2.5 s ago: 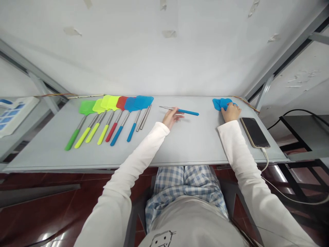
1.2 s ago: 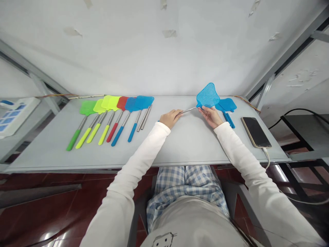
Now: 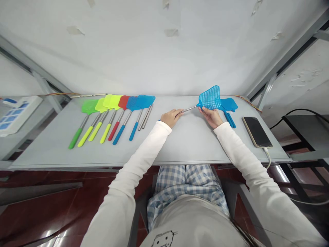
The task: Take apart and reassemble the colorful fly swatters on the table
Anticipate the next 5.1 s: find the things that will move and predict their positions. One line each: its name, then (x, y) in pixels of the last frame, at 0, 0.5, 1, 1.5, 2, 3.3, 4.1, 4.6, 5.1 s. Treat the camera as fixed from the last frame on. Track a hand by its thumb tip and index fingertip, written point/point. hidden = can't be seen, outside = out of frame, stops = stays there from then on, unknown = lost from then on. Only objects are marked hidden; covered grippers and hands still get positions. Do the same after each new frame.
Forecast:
blue fly swatter head: (210, 98) (209, 99) (208, 99) (208, 99) (207, 102) (182, 86) (177, 100) (154, 91) (154, 103)
metal swatter rod with blue grip: (178, 114) (177, 113) (177, 114) (177, 114) (176, 114) (157, 111) (166, 118) (147, 116) (144, 124)
telescopic metal rod: (144, 117) (144, 117) (144, 117) (144, 117) (144, 117) (144, 117) (168, 116) (183, 122) (186, 119)
telescopic metal rod: (148, 117) (148, 117) (148, 117) (148, 117) (148, 117) hidden (170, 114) (187, 123) (192, 124)
left hand: (182, 114)/(183, 111) (182, 114)/(182, 110) (182, 113)/(183, 111) (182, 113)/(183, 111) (182, 114)/(183, 111) (162, 109)/(162, 110) (166, 118)/(167, 115) (150, 123)/(148, 110) (149, 122)/(148, 115)
right hand: (202, 108)/(206, 107) (202, 109)/(204, 107) (201, 109)/(204, 107) (201, 109)/(204, 107) (198, 111)/(199, 109) (213, 101)/(207, 101) (199, 116)/(196, 117) (193, 119)/(193, 118) (186, 119)/(188, 117)

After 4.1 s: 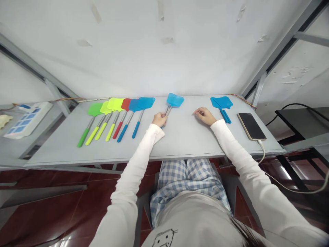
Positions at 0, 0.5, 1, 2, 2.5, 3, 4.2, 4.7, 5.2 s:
blue fly swatter head: (175, 100) (153, 92) (154, 103) stops
metal swatter rod with blue grip: (165, 117) (147, 116) (145, 123) stops
telescopic metal rod: (167, 114) (182, 120) (185, 117) (184, 117) (181, 116) (179, 111) (177, 105) (180, 108) (166, 99)
telescopic metal rod: (169, 113) (185, 121) (189, 121) (187, 117) stops
blue handle grip: (224, 116) (224, 116) (224, 116) (214, 110) (208, 106) (195, 110) (197, 106) (195, 107) (177, 112)
left hand: (166, 117)/(166, 114) (150, 122)/(149, 110) (150, 121)/(149, 115) (185, 118)/(183, 119) (182, 117)/(180, 112) (182, 114)/(180, 116) (179, 104)/(179, 104) (187, 107)/(188, 106) (167, 96)/(174, 102)
right hand: (196, 113)/(194, 115) (191, 117)/(191, 116) (184, 117)/(186, 115) (213, 113)/(216, 108) (207, 107)/(206, 105) (194, 111)/(192, 108) (197, 108)/(193, 107) (195, 108)/(192, 107) (218, 104)/(226, 100)

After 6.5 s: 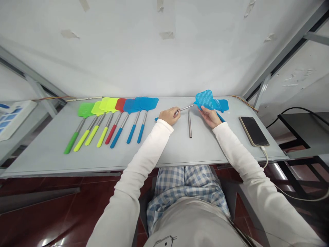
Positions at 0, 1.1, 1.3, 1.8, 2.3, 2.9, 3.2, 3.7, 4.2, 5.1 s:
telescopic metal rod: (184, 108) (184, 108) (184, 108) (183, 109) (181, 112) (180, 113) (181, 114) (180, 113) (154, 117) (154, 118)
telescopic metal rod: (190, 124) (190, 124) (190, 124) (190, 124) (190, 124) (190, 124) (190, 124) (190, 124) (190, 124) (188, 116)
blue handle grip: (162, 117) (160, 117) (160, 117) (158, 117) (157, 118) (155, 118) (156, 119) (154, 119) (153, 125) (150, 134)
blue handle grip: (221, 118) (221, 118) (221, 118) (221, 118) (221, 118) (221, 118) (221, 118) (221, 118) (221, 118) (206, 114)
blue fly swatter head: (205, 99) (205, 99) (206, 99) (206, 101) (203, 103) (206, 107) (206, 109) (205, 107) (159, 105) (158, 104)
left hand: (179, 113)/(179, 111) (178, 112)/(180, 110) (179, 112)/(180, 109) (179, 112)/(181, 109) (181, 113)/(183, 115) (179, 114)/(181, 113) (182, 115)/(184, 114) (181, 114)/(180, 115) (155, 127)/(151, 116) (188, 116)/(187, 113)
right hand: (201, 107)/(204, 106) (200, 108)/(203, 106) (201, 109)/(203, 106) (198, 110)/(200, 108) (197, 112)/(198, 110) (206, 106)/(207, 103) (202, 109)/(203, 108) (207, 103)/(204, 104) (192, 119)/(190, 116) (203, 114)/(203, 111)

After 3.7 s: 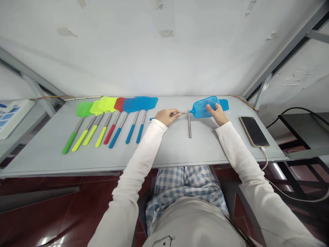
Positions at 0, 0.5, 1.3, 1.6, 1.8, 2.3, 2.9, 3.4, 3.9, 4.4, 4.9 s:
telescopic metal rod: (179, 113) (153, 117) stops
telescopic metal rod: (189, 124) (189, 124) (187, 115) (184, 113) (182, 111) (182, 108) (184, 107) (187, 110) (184, 101) (192, 96) (192, 108)
blue handle grip: (154, 119) (152, 125) (149, 134) stops
blue handle grip: (220, 118) (220, 118) (206, 114) (207, 116) (206, 115) (203, 115) (205, 113) (202, 114) (197, 118) (181, 111) (176, 111)
blue fly swatter head: (205, 107) (158, 104) stops
blue fly swatter head: (223, 104) (223, 104) (223, 104) (223, 104) (223, 104) (223, 104) (223, 104) (223, 104) (223, 104) (212, 105) (199, 110)
left hand: (181, 114)/(180, 115) (155, 127)/(150, 116) (188, 117)/(187, 113) unknown
right hand: (207, 104)/(204, 105) (191, 119)/(190, 116) (203, 115)/(203, 111) (201, 116)/(205, 113) (202, 114)/(202, 115) (200, 113)/(198, 114) (202, 112)/(200, 112) (197, 113)/(196, 113) (198, 112)/(196, 111) (206, 113)/(210, 110) (199, 116)/(204, 109)

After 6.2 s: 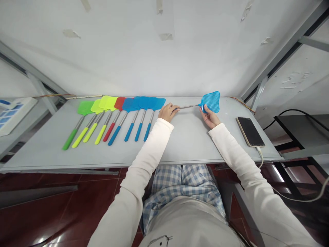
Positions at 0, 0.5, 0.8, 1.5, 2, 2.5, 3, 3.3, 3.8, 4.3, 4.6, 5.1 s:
telescopic metal rod: (189, 106) (189, 106) (189, 107) (188, 108) (189, 110) (185, 115) (163, 118) (159, 117) stops
blue handle grip: hidden hidden hidden hidden (163, 117) (161, 119) (159, 122) (158, 124) (155, 130) stops
blue fly swatter head: (211, 102) (211, 102) (210, 103) (211, 102) (209, 104) (201, 99) (165, 104) (160, 104) stops
left hand: (179, 109)/(179, 108) (180, 109)/(180, 109) (180, 109)/(180, 109) (179, 110)/(179, 110) (181, 111)/(182, 114) (177, 118)/(178, 117) (162, 131)/(163, 119) (158, 131)/(163, 123) (185, 133)/(188, 127) (181, 117)/(182, 112) (181, 117)/(181, 112) (177, 117)/(177, 112)
right hand: (204, 105)/(207, 104) (204, 104)/(207, 104) (204, 105)/(207, 104) (204, 106)/(206, 105) (200, 109)/(202, 107) (203, 103)/(201, 106) (202, 110)/(200, 109) (201, 110)/(200, 110) (202, 114)/(199, 111) stops

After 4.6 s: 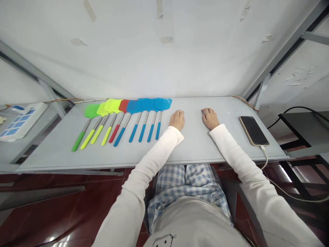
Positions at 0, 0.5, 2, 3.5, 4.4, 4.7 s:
telescopic metal rod: (160, 117) (160, 117) (170, 115) (185, 112) (186, 111) (185, 106)
blue handle grip: (158, 131) (158, 131) (152, 128) (161, 111) hidden hidden
blue fly swatter head: (163, 104) (163, 104) (185, 105) (209, 108) (223, 108) (233, 100)
left hand: (183, 118)/(183, 113) (179, 118)/(179, 113) (170, 117)/(173, 112) (178, 113)/(184, 112) (179, 112)/(178, 111) (163, 108)/(162, 108)
right hand: (204, 115)/(201, 111) (204, 115)/(202, 111) (201, 114)/(199, 107) (194, 113)/(191, 112) (195, 111)/(197, 113) (210, 103)/(209, 106)

